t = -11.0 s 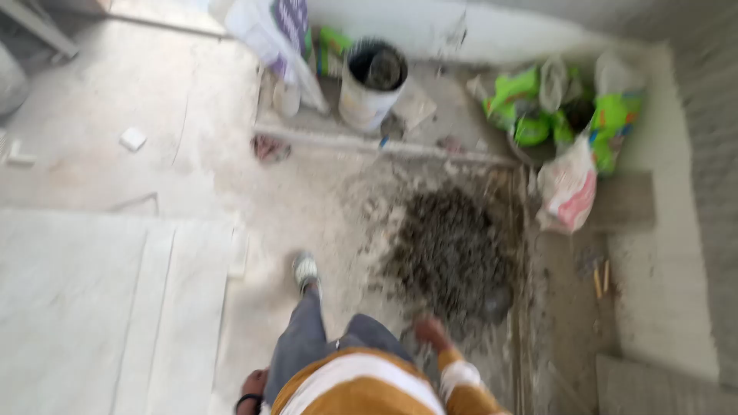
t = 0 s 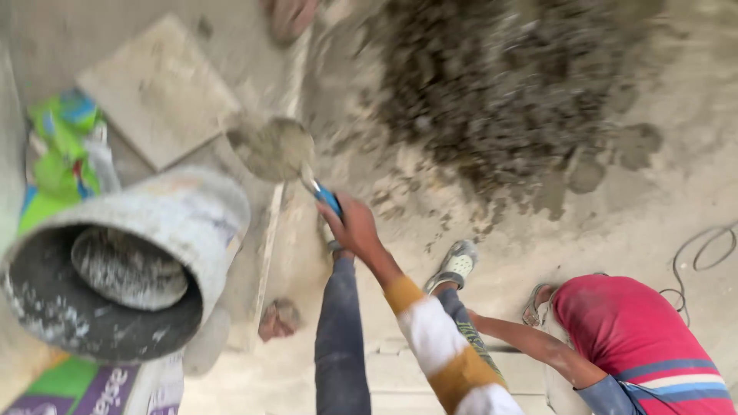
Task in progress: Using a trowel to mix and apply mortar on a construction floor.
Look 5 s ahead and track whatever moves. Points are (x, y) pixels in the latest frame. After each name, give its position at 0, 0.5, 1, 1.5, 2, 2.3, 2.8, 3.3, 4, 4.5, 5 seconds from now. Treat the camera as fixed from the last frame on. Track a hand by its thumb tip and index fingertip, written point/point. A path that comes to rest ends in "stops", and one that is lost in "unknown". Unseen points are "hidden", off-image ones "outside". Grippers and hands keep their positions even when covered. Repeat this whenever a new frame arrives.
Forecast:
trowel with blue handle: (284, 159) (512, 178) (497, 260) (553, 189) (563, 149) (566, 155) (552, 212) (570, 167) (536, 142) (556, 219) (590, 177)
right hand: (321, 208)/(333, 205) (477, 220)/(480, 223) (477, 274)/(475, 278) (525, 204)/(527, 209) (528, 170)/(530, 174) (529, 189)/(535, 192) (529, 226)/(527, 232) (544, 195)/(543, 201) (517, 175)/(524, 171) (533, 248)/(533, 254) (577, 194)/(583, 200)

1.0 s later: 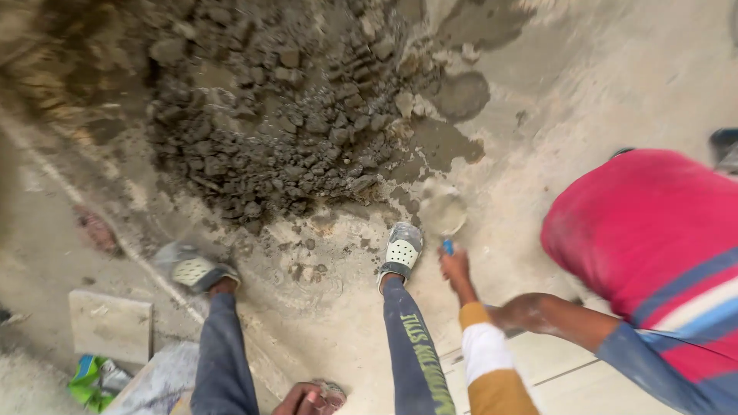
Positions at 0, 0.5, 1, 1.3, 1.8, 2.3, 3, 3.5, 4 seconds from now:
trowel with blue handle: (444, 216) (409, 131) (348, 121) (365, 115) (458, 124) (412, 90) (338, 124) (451, 142) (439, 79)
left hand: (304, 388)/(308, 390) (286, 356)/(293, 357) (296, 346)/(298, 348) (300, 340)/(302, 342) (278, 349)/(281, 342) (286, 356)/(289, 347) (284, 339)/(286, 333) (316, 319)/(316, 317) (307, 321)/(307, 315)
right hand: (434, 244)/(436, 249) (398, 168)/(404, 170) (341, 168)/(347, 168) (365, 174)/(375, 168) (450, 155)/(453, 162) (415, 137)/(419, 142) (352, 167)/(357, 155) (451, 190)/(459, 192) (443, 105)/(452, 106)

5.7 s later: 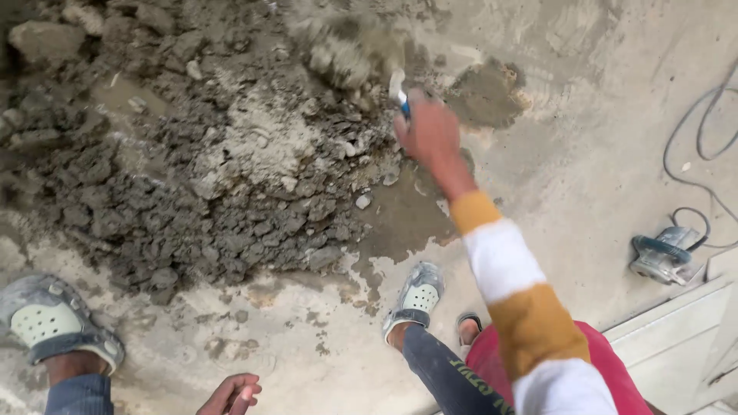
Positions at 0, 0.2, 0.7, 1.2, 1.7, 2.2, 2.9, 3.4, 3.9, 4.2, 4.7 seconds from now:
trowel with blue handle: (390, 63) (336, 142) (431, 24) (352, 95) (348, 154) (344, 191) (273, 177) (154, 86) (201, 139) (221, 153) (320, 81)
right hand: (399, 120)/(412, 112) (400, 173)/(406, 162) (450, 50)/(458, 60) (379, 157)/(387, 157) (332, 202)/(337, 205) (363, 249)/(380, 240) (270, 205)/(271, 212) (203, 112)/(213, 101) (247, 181)/(247, 162) (263, 198)/(267, 188) (311, 131)/(318, 128)

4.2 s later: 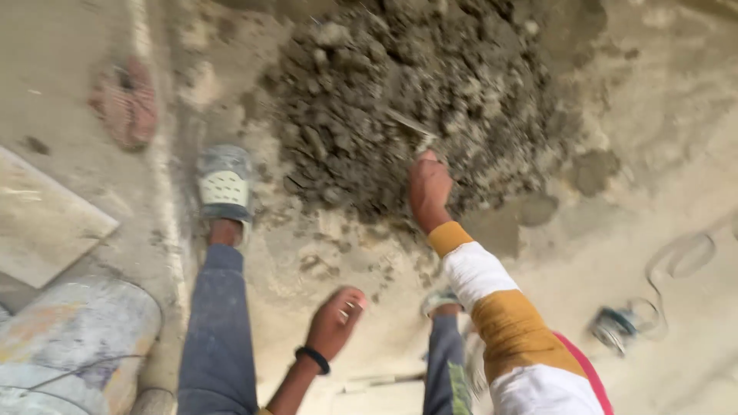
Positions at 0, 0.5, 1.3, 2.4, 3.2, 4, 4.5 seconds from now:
trowel with blue handle: (415, 130) (499, 117) (486, 157) (505, 231) (482, 209) (467, 199) (465, 242)
left hand: (361, 306)/(361, 302) (374, 311)/(372, 310) (386, 302)/(384, 297) (377, 304)/(373, 302) (367, 308)/(365, 309) (375, 310)/(371, 311) (366, 312)/(359, 313)
right hand: (428, 176)/(435, 170) (471, 145)/(472, 144) (441, 189)/(444, 197) (481, 257)/(480, 253) (461, 229)/(457, 234) (440, 216)/(436, 222) (450, 271)/(450, 276)

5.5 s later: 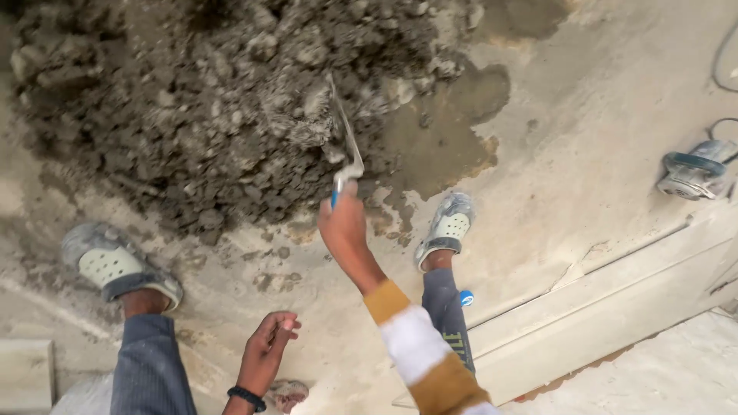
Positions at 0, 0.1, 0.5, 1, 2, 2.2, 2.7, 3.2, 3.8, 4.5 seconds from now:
trowel with blue handle: (347, 141) (347, 125) (312, 125) (298, 126) (289, 212) (195, 97) (221, 117) (259, 149) (38, 146) (311, 101)
left hand: (288, 320)/(294, 322) (289, 321)/(296, 322) (278, 326)/(289, 322) (270, 325)/(281, 319) (233, 344)/(246, 334) (220, 348)/(232, 335) (196, 345)/(214, 333) (170, 354)/(191, 345) (23, 401)/(62, 387) (55, 385)/(98, 366)
right hand: (331, 199)/(344, 188) (322, 176)/(337, 167) (301, 188)/(317, 172) (306, 188)/(315, 174) (298, 261)/(307, 273) (215, 148)/(212, 164) (232, 196)/(241, 193) (271, 213)/(281, 218) (70, 194)/(67, 203) (320, 158)/(330, 172)

